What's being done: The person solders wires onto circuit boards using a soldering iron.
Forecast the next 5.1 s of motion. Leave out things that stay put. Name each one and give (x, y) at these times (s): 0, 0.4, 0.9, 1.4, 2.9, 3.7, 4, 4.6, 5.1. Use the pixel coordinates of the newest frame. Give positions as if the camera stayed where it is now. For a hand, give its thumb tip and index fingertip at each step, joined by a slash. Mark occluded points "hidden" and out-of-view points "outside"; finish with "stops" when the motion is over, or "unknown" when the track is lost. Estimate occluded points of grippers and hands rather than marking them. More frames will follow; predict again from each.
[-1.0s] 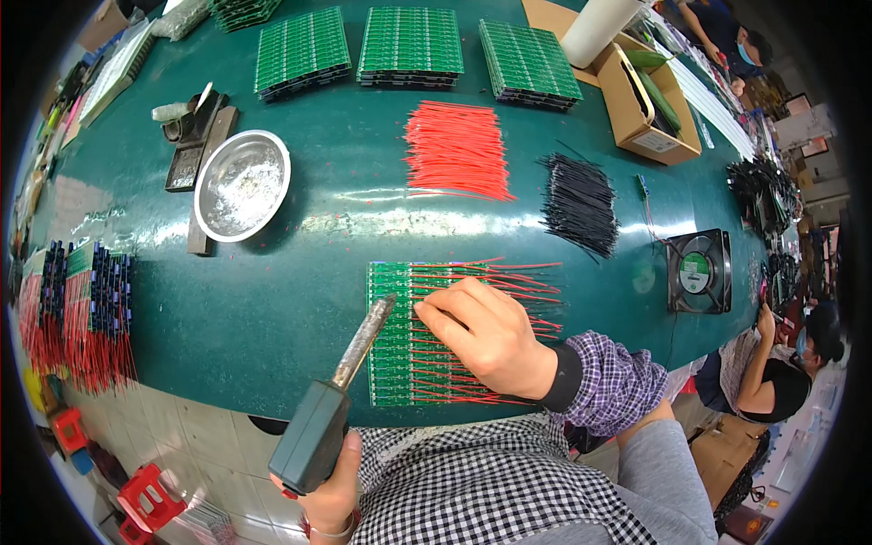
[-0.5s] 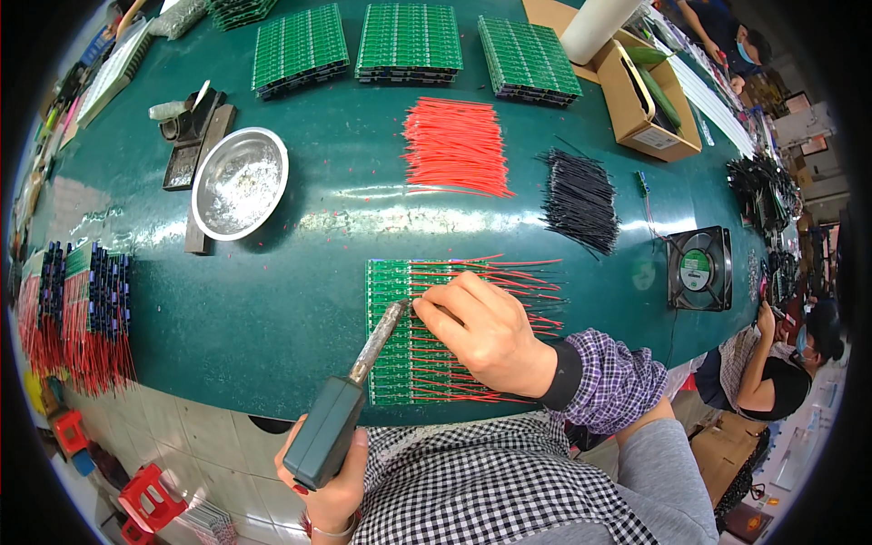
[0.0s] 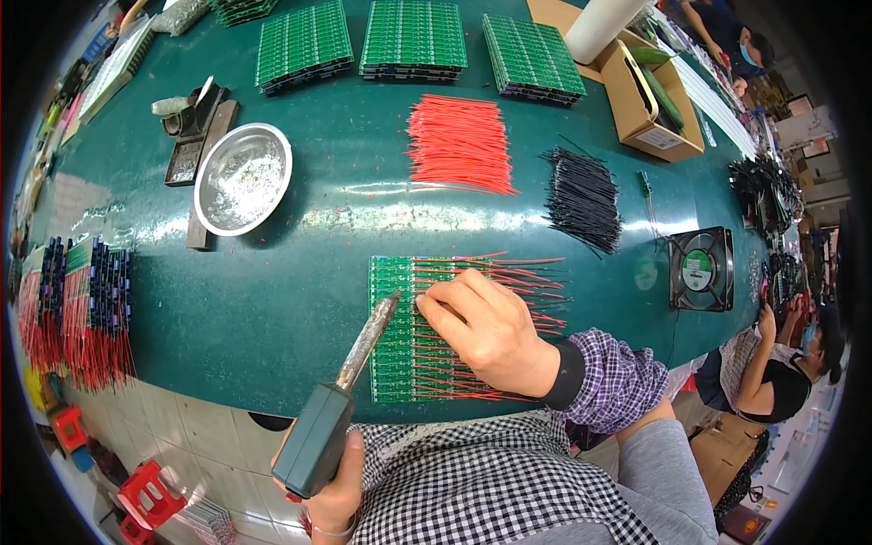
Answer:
small bunch of black wires: (451, 309) (457, 310) (454, 318) (449, 319) (452, 328) (452, 329) (451, 329) (455, 337) (453, 338)
left hand: (353, 438)/(328, 422) (354, 435)/(318, 421) (356, 438)/(333, 424) (355, 439)/(338, 429) (335, 448)/(301, 425) (355, 448)/(335, 430) (354, 450)/(333, 433) (350, 450)/(319, 438) (353, 453)/(336, 440)
right hand: (443, 321)/(427, 298) (446, 326)/(434, 301) (443, 330)/(430, 308) (440, 332)/(430, 310) (442, 341)/(431, 320) (442, 345)/(428, 321) (442, 345)/(428, 321) (446, 351)/(432, 328) (444, 351)/(433, 331)

